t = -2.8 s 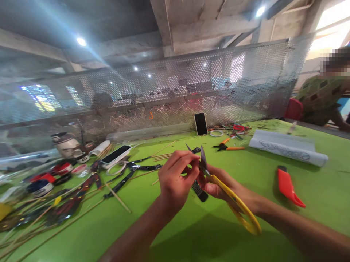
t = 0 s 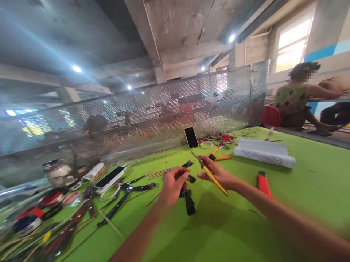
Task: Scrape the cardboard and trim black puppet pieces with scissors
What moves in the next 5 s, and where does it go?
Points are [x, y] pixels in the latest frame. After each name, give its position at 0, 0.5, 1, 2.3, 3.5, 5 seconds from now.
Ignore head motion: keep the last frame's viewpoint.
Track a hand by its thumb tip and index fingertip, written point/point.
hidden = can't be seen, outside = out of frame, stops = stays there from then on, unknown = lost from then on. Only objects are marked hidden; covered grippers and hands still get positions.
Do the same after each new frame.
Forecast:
yellow and red handled scissors: [208, 173] [201, 194] [200, 191] [195, 186] [183, 174] [177, 177]
left hand: [192, 172]/[192, 174] [184, 181]/[184, 181] [182, 178]/[185, 175] [207, 199]/[201, 173] [196, 190]/[188, 171] [187, 181]/[187, 177]
right hand: [197, 175]/[196, 161] [191, 205]/[184, 173] [193, 188]/[188, 180] [191, 183]/[193, 180] [180, 171]/[183, 166] [168, 180]/[174, 175]

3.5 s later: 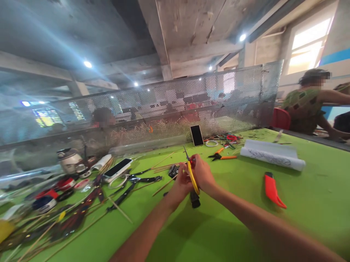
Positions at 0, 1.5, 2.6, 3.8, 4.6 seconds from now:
left hand: [203, 184]/[195, 166] [194, 175]/[194, 172] [196, 181]/[194, 168] [173, 161]/[176, 161] [172, 162]/[176, 162]
right hand: [186, 166]/[190, 161] [176, 173]/[182, 169] [181, 169]/[185, 166] [183, 170]/[186, 160] [182, 171]/[189, 178]

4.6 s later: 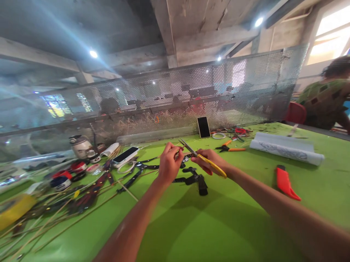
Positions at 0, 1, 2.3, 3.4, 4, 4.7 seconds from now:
yellow and red handled scissors: [202, 158] [200, 159] [197, 158] [195, 164] [201, 160] [198, 159]
left hand: [181, 150]/[184, 150] [183, 150]/[181, 158] [183, 152]/[178, 162] [182, 154]/[178, 164] [182, 152]/[179, 162] [181, 153]/[179, 160]
right hand: [191, 159]/[198, 166] [198, 158]/[197, 162] [200, 157]/[197, 153] [196, 162]/[196, 162] [201, 164]/[197, 166] [200, 158]/[198, 157]

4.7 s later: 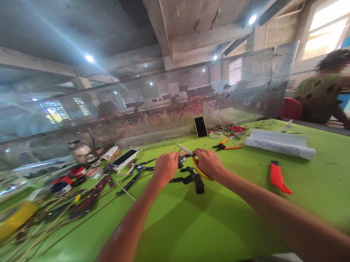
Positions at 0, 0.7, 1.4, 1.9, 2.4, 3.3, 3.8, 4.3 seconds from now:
right hand: [196, 157]/[194, 157] [195, 160]/[193, 160] [197, 162]/[194, 164] [195, 159]/[194, 157] [194, 163]/[193, 163] [197, 168]/[197, 172] [195, 164]/[191, 167] [197, 154]/[193, 151]

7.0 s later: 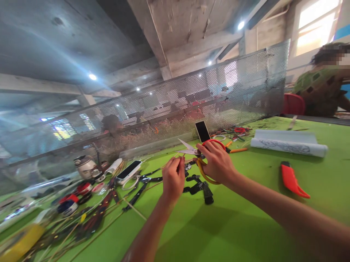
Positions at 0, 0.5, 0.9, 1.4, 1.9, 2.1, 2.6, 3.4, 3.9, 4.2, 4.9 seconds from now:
yellow and red handled scissors: [201, 156] [201, 158] [201, 158] [200, 163] [199, 162] [200, 161] [200, 160] [201, 164] [201, 159] stops
right hand: [198, 157]/[195, 146] [200, 158]/[198, 148] [204, 161]/[201, 154] [201, 164]/[198, 160] [199, 163]/[198, 159] [199, 162]/[198, 156] [201, 161]/[199, 155] [195, 162]/[199, 165] [193, 161]/[197, 151] [194, 161]/[195, 151] [201, 161]/[198, 153]

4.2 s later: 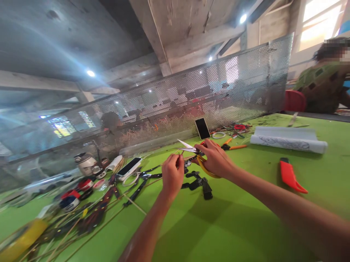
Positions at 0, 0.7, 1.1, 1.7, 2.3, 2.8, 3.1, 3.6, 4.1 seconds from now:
right hand: [194, 158]/[194, 148] [201, 157]/[198, 150] [200, 160]/[197, 155] [195, 161]/[196, 164] [199, 157]/[196, 150] [201, 159]/[197, 152] [201, 161]/[197, 155] [200, 162]/[199, 165] [193, 160]/[198, 164]

